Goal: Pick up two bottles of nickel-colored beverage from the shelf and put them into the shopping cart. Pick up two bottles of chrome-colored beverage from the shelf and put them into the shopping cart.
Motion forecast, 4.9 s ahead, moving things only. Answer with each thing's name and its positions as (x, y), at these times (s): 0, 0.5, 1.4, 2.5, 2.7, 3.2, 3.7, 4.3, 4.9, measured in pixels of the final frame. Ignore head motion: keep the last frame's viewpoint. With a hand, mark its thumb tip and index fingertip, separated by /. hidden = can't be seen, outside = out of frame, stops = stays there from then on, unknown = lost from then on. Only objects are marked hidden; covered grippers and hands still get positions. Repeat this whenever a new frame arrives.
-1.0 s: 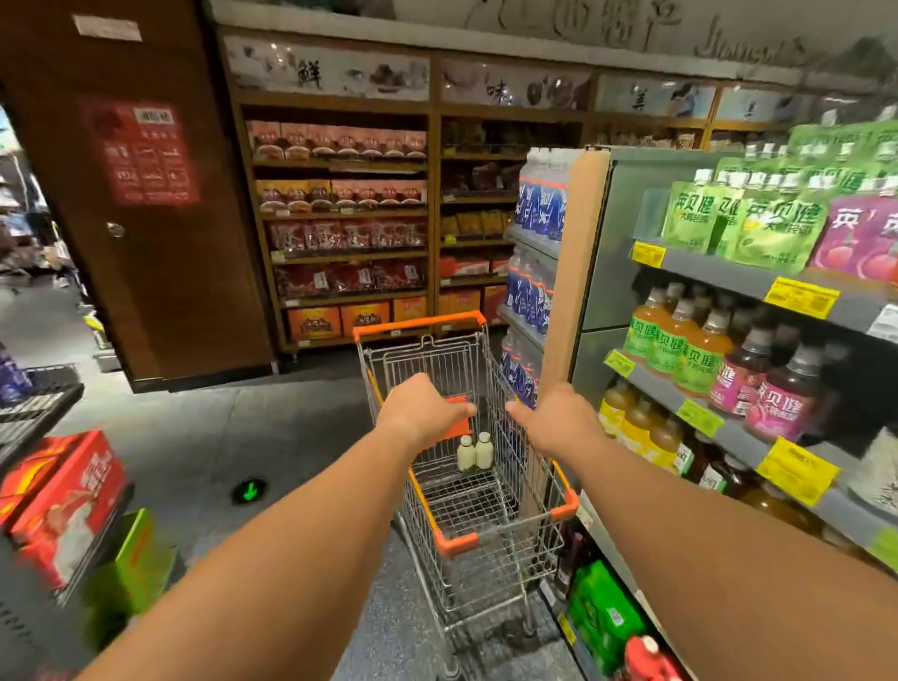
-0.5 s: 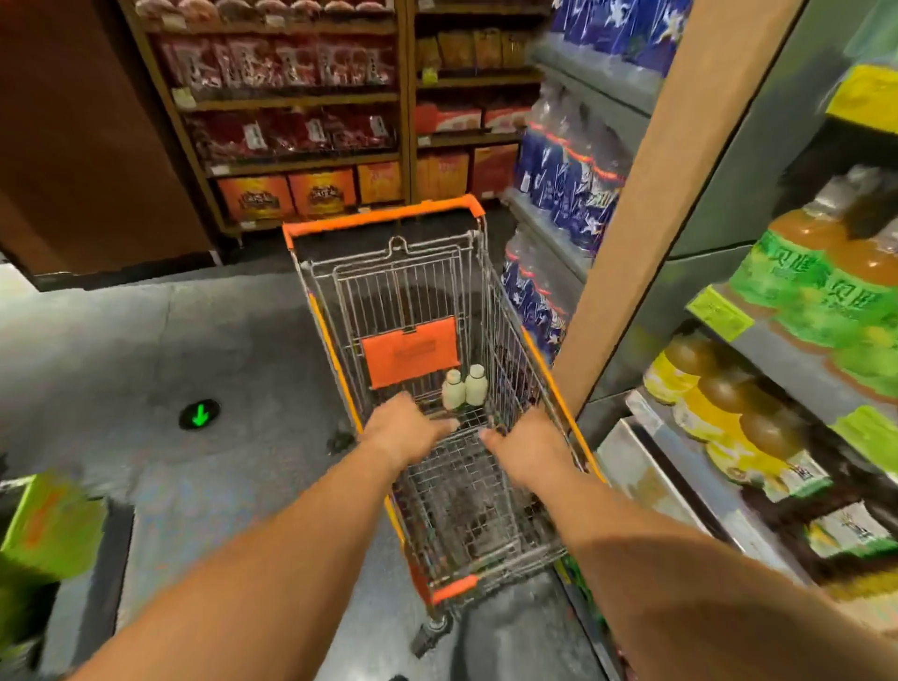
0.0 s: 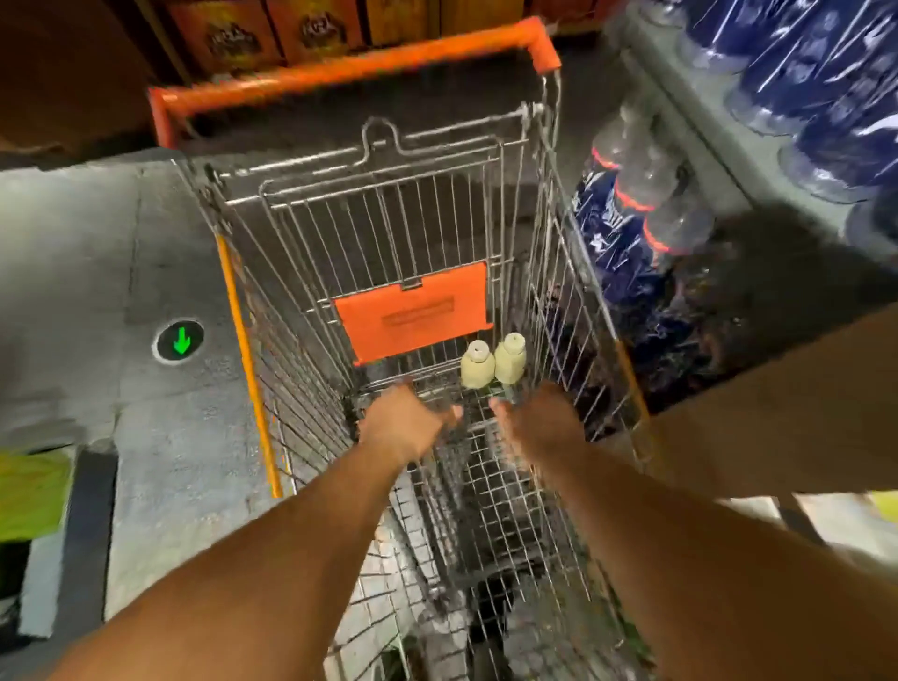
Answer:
pale cream-green drink bottle with white cap: (477, 366) (478, 358) (455, 324) hidden hidden hidden hidden hidden hidden
pale cream-green drink bottle with white cap: (511, 361) (507, 352) (493, 326) hidden hidden hidden hidden hidden hidden
left hand: (462, 403)/(422, 407) (478, 371)/(464, 364) (463, 341)/(449, 318) unknown
right hand: (496, 395)/(521, 403) (501, 366)/(508, 363) (472, 339)/(501, 330) unknown

